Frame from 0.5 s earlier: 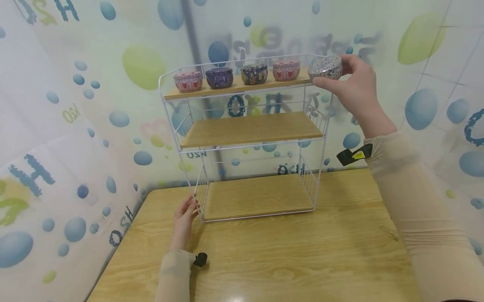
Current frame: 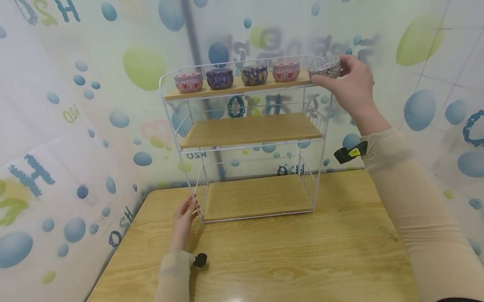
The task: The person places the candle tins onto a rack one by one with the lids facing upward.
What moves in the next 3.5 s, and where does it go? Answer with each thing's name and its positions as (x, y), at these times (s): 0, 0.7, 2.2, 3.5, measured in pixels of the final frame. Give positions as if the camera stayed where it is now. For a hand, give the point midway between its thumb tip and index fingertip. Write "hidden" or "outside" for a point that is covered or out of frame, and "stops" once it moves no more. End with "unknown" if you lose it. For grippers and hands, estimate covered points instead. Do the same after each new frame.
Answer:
right hand: (319, 67) (317, 63) (316, 60) (336, 78)

